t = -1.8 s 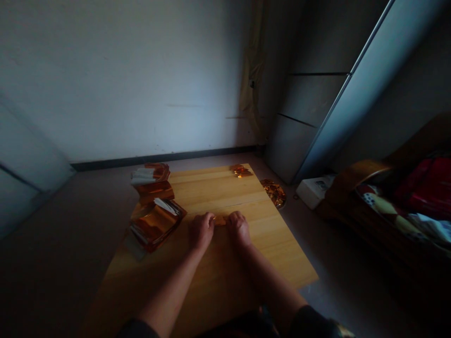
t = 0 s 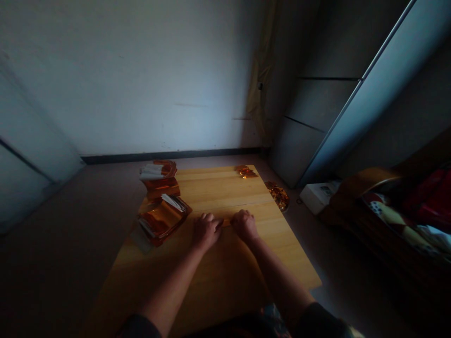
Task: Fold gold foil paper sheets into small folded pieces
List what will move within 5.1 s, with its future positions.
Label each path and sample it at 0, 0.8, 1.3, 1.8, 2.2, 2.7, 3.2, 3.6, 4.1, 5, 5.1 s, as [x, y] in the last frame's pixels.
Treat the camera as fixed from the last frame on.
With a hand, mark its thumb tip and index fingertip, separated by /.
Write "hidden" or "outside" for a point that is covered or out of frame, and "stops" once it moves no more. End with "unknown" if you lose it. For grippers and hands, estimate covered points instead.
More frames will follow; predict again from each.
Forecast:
left hand: [222, 226]/[224, 222] [217, 225]/[223, 220] [211, 228]/[221, 220] [210, 227]/[217, 223] [211, 227]/[216, 224] [210, 228]/[217, 226] [208, 229]/[217, 224] [210, 228]/[216, 227] [207, 230]/[214, 230] [220, 226]/[225, 225] [221, 225]/[226, 225]
right hand: [235, 220]/[233, 222] [234, 221]/[233, 221] [230, 219]/[226, 219] [223, 222]/[224, 222] [219, 226]/[224, 219] [228, 218]/[227, 218] [222, 223]/[228, 216] [231, 218]/[230, 215] [214, 228]/[226, 212] [226, 220]/[227, 216] [226, 220]/[228, 216]

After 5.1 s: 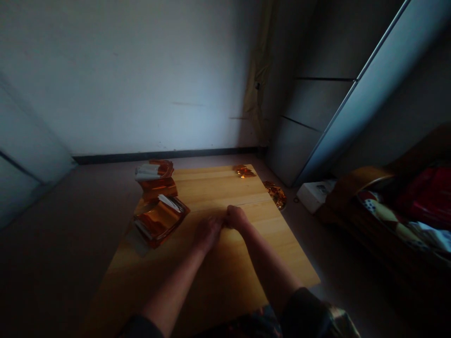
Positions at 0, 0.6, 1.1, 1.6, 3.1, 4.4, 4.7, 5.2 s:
folded gold foil paper: [223, 220] [226, 221] [227, 222] [230, 224] [220, 209] [215, 212] stops
left hand: [220, 226]/[225, 225] [222, 225]/[224, 226] [223, 224]/[224, 225] [223, 227]/[225, 223] [216, 213]/[217, 215] [208, 210]/[211, 210] stops
right hand: [225, 221]/[226, 217] [229, 218]/[229, 216] [230, 219]/[231, 218] [235, 219]/[236, 220] [226, 213]/[221, 207] [224, 208]/[221, 211] stops

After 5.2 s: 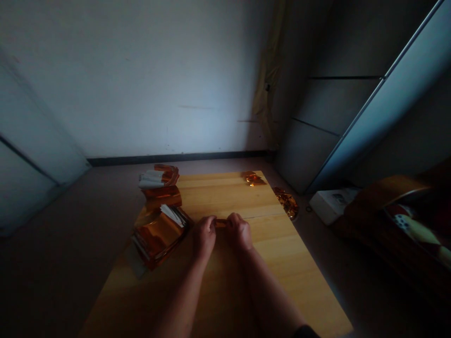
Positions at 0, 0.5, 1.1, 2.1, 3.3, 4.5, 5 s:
folded gold foil paper: [221, 223] [224, 221] [222, 220] [224, 216] [269, 188] hidden hidden
left hand: [212, 221]/[217, 218] [215, 220]/[215, 215] [212, 222]/[214, 221] [213, 221]/[212, 218] [213, 224]/[215, 223] [214, 224]/[217, 225] [182, 235]/[173, 228]
right hand: [231, 221]/[228, 224] [235, 219]/[231, 222] [233, 219]/[230, 221] [239, 217]/[237, 219] [271, 188]/[269, 188] [245, 213]/[244, 213] [242, 220]/[239, 220]

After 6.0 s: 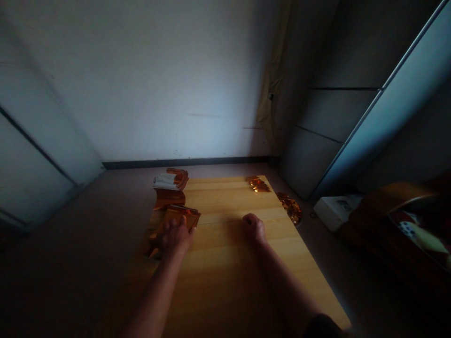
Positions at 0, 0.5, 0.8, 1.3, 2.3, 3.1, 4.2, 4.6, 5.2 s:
white-backed gold foil sheet: hidden hidden hidden hidden hidden [176, 228] [197, 217] [228, 221] [232, 235]
left hand: [193, 226]/[184, 219] [191, 225]/[189, 224] [183, 230]/[188, 225] [189, 238]/[191, 222] [179, 245]/[176, 249] [177, 229]/[172, 236] [187, 206]/[190, 211] [210, 214]/[214, 215] [222, 255]/[229, 240]
right hand: [245, 222]/[243, 223] [245, 222]/[243, 222] [245, 222]/[243, 223] [245, 222]/[243, 223] [245, 222]/[242, 222] [245, 222]/[243, 223] [243, 220]/[242, 222] [248, 218]/[239, 216] [239, 218]/[233, 214]

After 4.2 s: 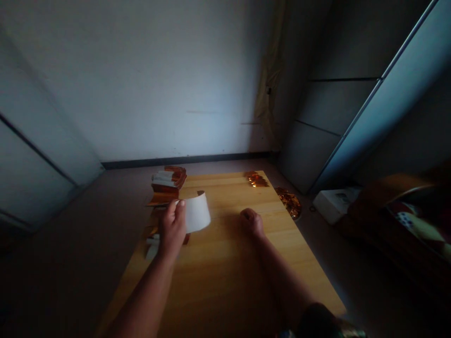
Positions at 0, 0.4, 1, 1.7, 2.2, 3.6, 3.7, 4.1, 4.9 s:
white-backed gold foil sheet: [195, 213] [226, 216] [231, 230] [231, 228] [232, 220] [228, 219] stops
left hand: [184, 202]/[188, 207] [208, 209]/[212, 210] [221, 249]/[228, 234] [225, 238]/[228, 238] [223, 221]/[224, 223] [218, 221]/[220, 211] [218, 220]/[219, 211] [218, 218]/[218, 211] [221, 221]/[222, 222]
right hand: [242, 215]/[241, 217] [246, 212]/[237, 211] [238, 213]/[232, 209] [233, 216]/[230, 217] [239, 220]/[236, 216] [237, 212]/[233, 212] stops

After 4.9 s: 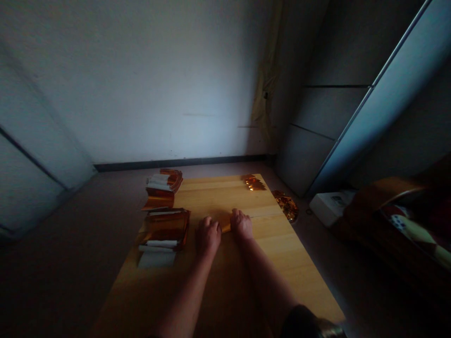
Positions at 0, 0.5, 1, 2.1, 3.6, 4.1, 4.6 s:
right hand: [234, 215]/[233, 215] [234, 216]/[233, 215] [234, 216]/[233, 217] [236, 219]/[235, 223] [238, 227]/[234, 223] [236, 227]/[234, 225] [234, 225]/[231, 214]

